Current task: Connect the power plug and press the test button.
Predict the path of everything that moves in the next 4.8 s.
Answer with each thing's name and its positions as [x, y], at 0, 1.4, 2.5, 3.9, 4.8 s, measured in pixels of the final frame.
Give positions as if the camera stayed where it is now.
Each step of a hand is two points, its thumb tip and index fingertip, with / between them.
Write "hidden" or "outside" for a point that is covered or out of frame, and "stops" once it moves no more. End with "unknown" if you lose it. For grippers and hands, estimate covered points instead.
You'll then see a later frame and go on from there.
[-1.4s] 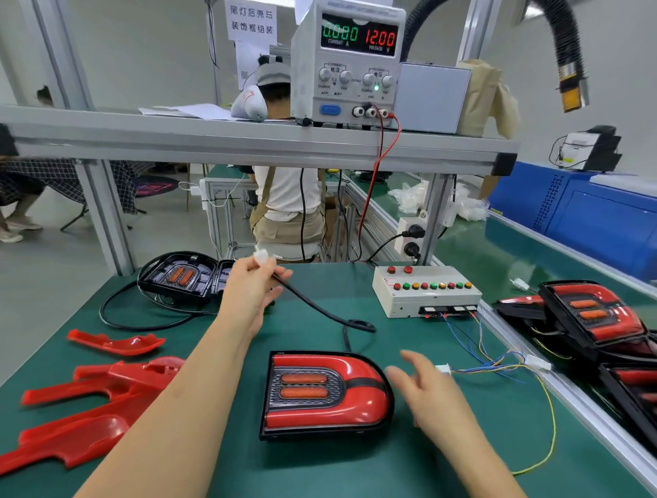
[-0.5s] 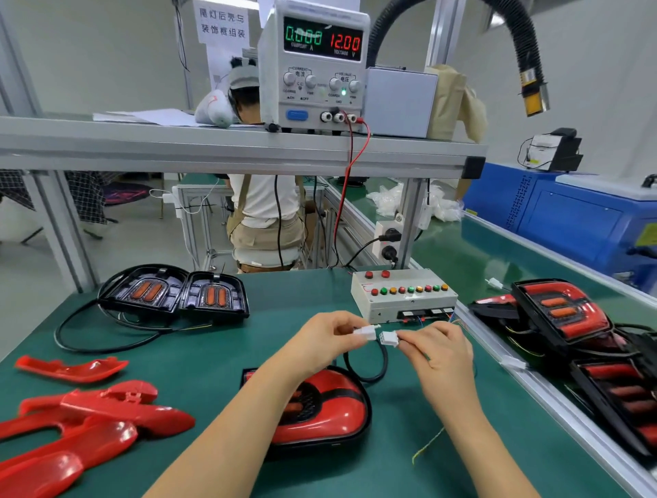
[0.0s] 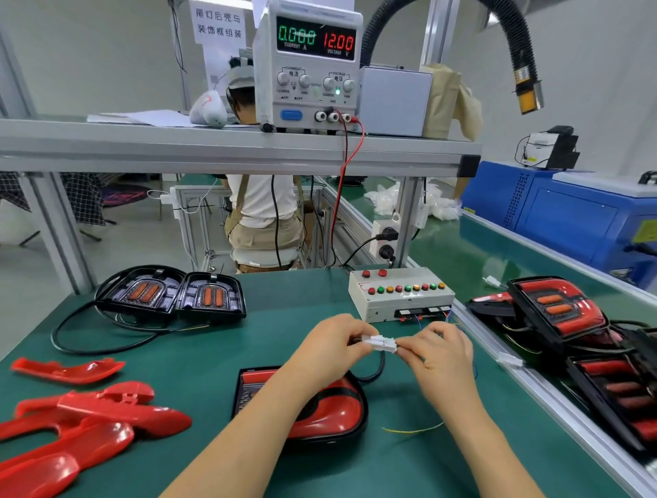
red and black taillight with cable: [313, 406] [298, 404] [309, 374] stops
white test connector with coloured wires: [389, 345] [438, 387] [419, 382] stops
left hand: [373, 340]/[380, 334] [295, 369]/[274, 379] [269, 377]/[291, 375] stops
right hand: [392, 352]/[391, 347] [430, 352]/[432, 395] [387, 319]/[374, 286] [405, 318]/[396, 280] [437, 311]/[436, 275]

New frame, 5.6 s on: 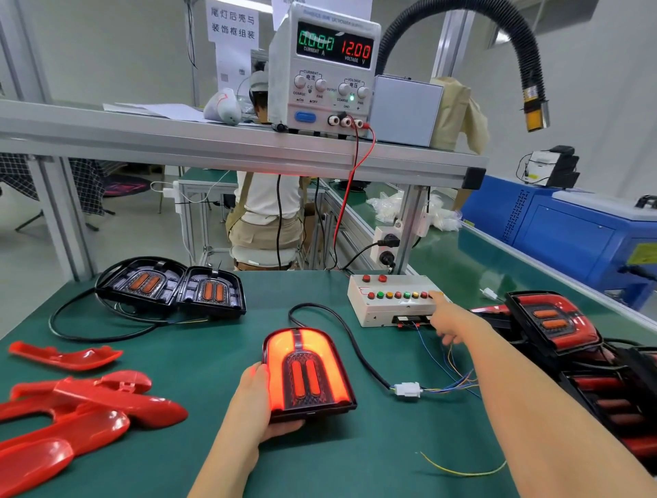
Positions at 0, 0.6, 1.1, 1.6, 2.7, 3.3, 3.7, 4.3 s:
left hand: [278, 370]/[288, 371] [266, 368]/[284, 370] stops
right hand: [441, 316]/[427, 289] [420, 318]/[410, 306] [398, 405]/[402, 381] [427, 327]/[424, 299] [444, 316]/[428, 287] [415, 316]/[389, 287] [404, 313]/[383, 280] [397, 316]/[369, 285]

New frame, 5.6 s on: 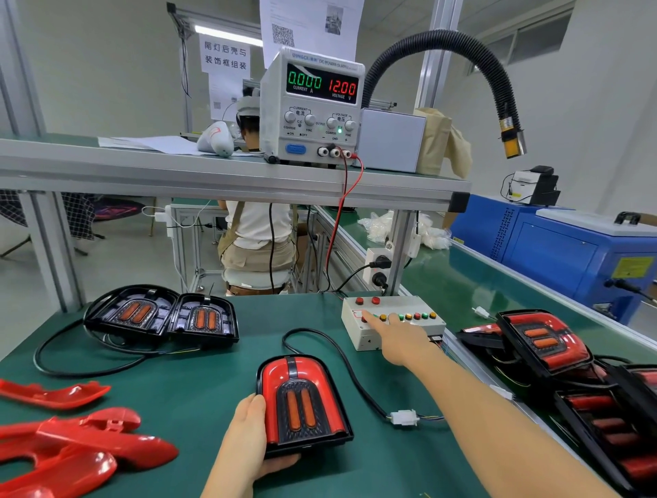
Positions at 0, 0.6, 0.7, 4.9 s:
left hand: [263, 394]/[279, 401] [261, 395]/[274, 396] [261, 395]/[277, 399] [255, 389]/[256, 382]
right hand: [391, 341]/[363, 308] [395, 339]/[364, 308] [395, 339]/[363, 308] [412, 350]/[405, 338]

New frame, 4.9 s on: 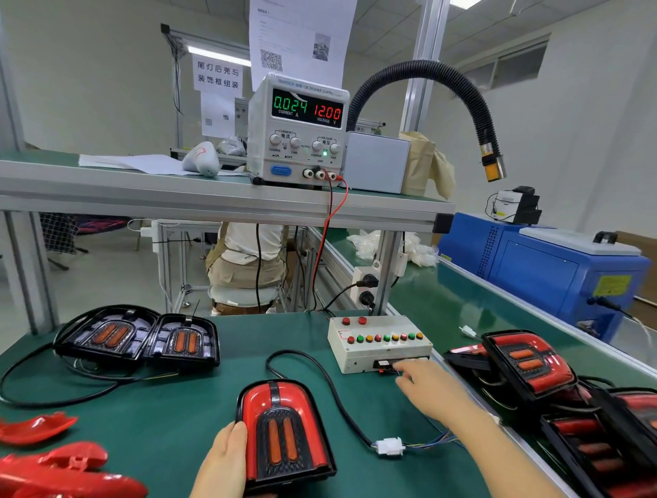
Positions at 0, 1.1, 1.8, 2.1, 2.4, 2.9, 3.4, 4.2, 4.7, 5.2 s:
red and black taillight with cable: [283, 433] [262, 445] [262, 445] [262, 445] [262, 445] [262, 445] [262, 445] [262, 445] [262, 445] [272, 437]
white test connector with coloured wires: [395, 447] [396, 450] [394, 441] [396, 439] [390, 442] [388, 445] [420, 424] [421, 440] [422, 451] [422, 451]
left hand: [234, 419]/[235, 410] [376, 409]/[364, 399] [382, 436]/[366, 422] [387, 439]/[372, 420] [369, 440]/[365, 420] [385, 445]/[368, 424] [364, 437]/[352, 415] outside/[381, 491] [206, 428]/[199, 429] [245, 455]/[243, 445]
right hand: [398, 373]/[391, 360] outside/[403, 470] [405, 422]/[396, 430] [404, 425]/[398, 423] [398, 427]/[392, 429] [402, 428]/[393, 440] [430, 436]/[427, 430] [350, 405]/[335, 435] [330, 452]/[318, 451] [295, 422]/[284, 445]

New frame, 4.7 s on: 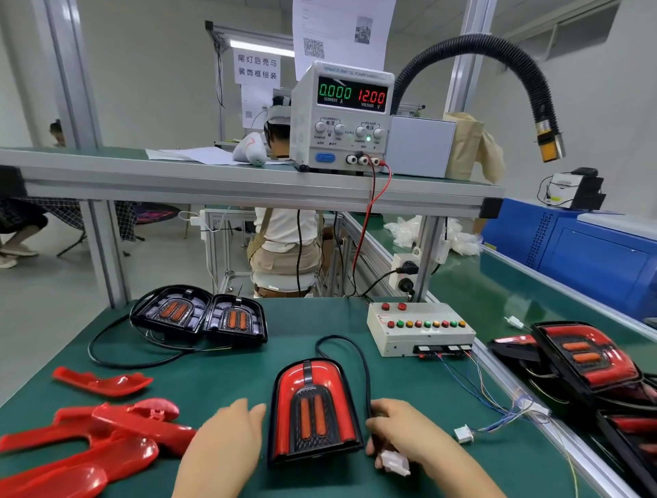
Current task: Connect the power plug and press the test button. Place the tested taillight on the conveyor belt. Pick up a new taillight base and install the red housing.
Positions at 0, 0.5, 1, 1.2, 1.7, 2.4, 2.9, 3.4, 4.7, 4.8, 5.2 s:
red and black taillight with cable: [313, 411] [320, 406] [344, 388] [358, 371] [482, 304] [626, 332] [624, 348] [618, 344] [534, 337] stops
left hand: [260, 394]/[253, 395] [295, 420]/[292, 412] [302, 368]/[350, 387] [323, 362]/[357, 369] [384, 318]/[412, 329] [370, 367]/[399, 386] [368, 368]/[400, 388] [368, 368]/[400, 388] [274, 389]/[272, 388] [266, 387]/[264, 383] [238, 361]/[239, 353]
right hand: [372, 426]/[360, 425] [340, 396]/[329, 416] [360, 397]/[348, 402] [370, 384]/[359, 391] [487, 328]/[480, 319] [627, 334]/[619, 354] [636, 344]/outside [591, 348]/[634, 338] [273, 357]/[275, 326] [263, 354]/[265, 323] [255, 338]/[262, 328]

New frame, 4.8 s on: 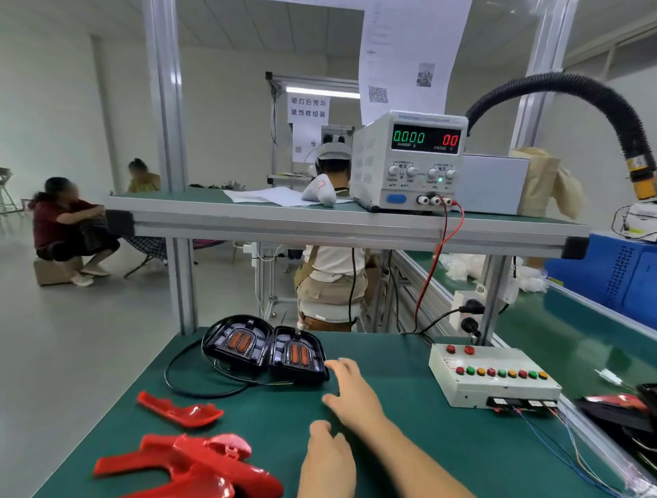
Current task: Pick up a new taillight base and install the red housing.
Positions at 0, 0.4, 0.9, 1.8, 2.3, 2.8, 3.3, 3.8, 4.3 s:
black taillight base with cable: [299, 355] [297, 354] [313, 362] [331, 401] [359, 423] [390, 472] outside outside outside
left hand: [334, 432]/[331, 427] [304, 401]/[305, 391] [268, 362]/[250, 368] [252, 315]/[259, 317] [288, 330]/[297, 340] [291, 380]/[299, 369] [345, 443]/[349, 432] [351, 444]/[358, 440] [306, 452]/[309, 441]
right hand: [325, 393]/[326, 360] [316, 375]/[322, 364] [335, 417]/[340, 400] [355, 473]/[365, 454] outside/[394, 490] outside outside [427, 466]/[435, 459] [429, 463]/outside

